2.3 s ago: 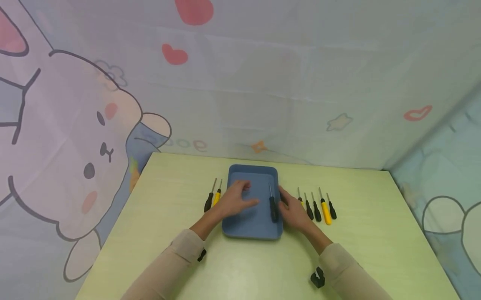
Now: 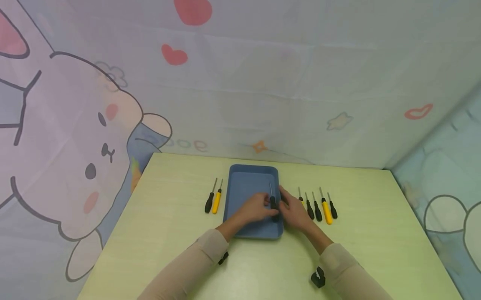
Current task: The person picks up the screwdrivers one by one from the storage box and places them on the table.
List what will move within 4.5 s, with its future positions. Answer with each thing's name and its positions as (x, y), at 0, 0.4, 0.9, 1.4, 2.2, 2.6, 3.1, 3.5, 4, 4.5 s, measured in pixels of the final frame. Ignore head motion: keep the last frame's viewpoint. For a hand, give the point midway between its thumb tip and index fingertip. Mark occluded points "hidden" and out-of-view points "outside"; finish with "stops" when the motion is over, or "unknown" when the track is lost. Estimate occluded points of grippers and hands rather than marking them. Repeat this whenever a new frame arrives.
black-handled screwdriver: (274, 206) (275, 206) (275, 206) (276, 205) (276, 205) (276, 205) (277, 206) (275, 206) (269, 201) (262, 195)
left hand: (270, 200) (271, 200) (271, 202) (272, 203) (273, 203) (274, 203) (273, 202) (273, 201) (267, 195) (259, 191)

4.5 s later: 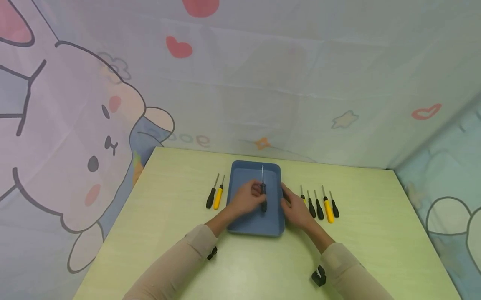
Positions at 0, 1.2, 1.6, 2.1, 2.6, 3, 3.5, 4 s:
black-handled screwdriver: (264, 193) (257, 189) (250, 186) (242, 182) (235, 178) (228, 177) (220, 176) (212, 178)
left hand: (261, 188) (256, 185) (250, 182) (242, 179) (235, 176) (229, 175) (222, 175) (214, 176)

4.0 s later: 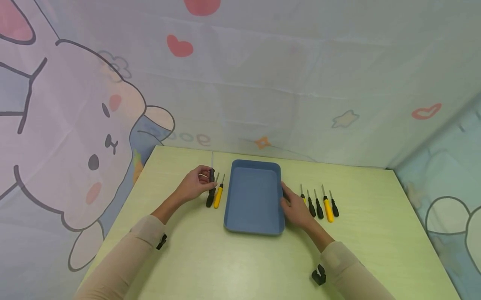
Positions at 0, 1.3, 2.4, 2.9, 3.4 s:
black-handled screwdriver: (212, 177) (203, 182) (206, 186) stops
left hand: (215, 175) (207, 181) (206, 185) stops

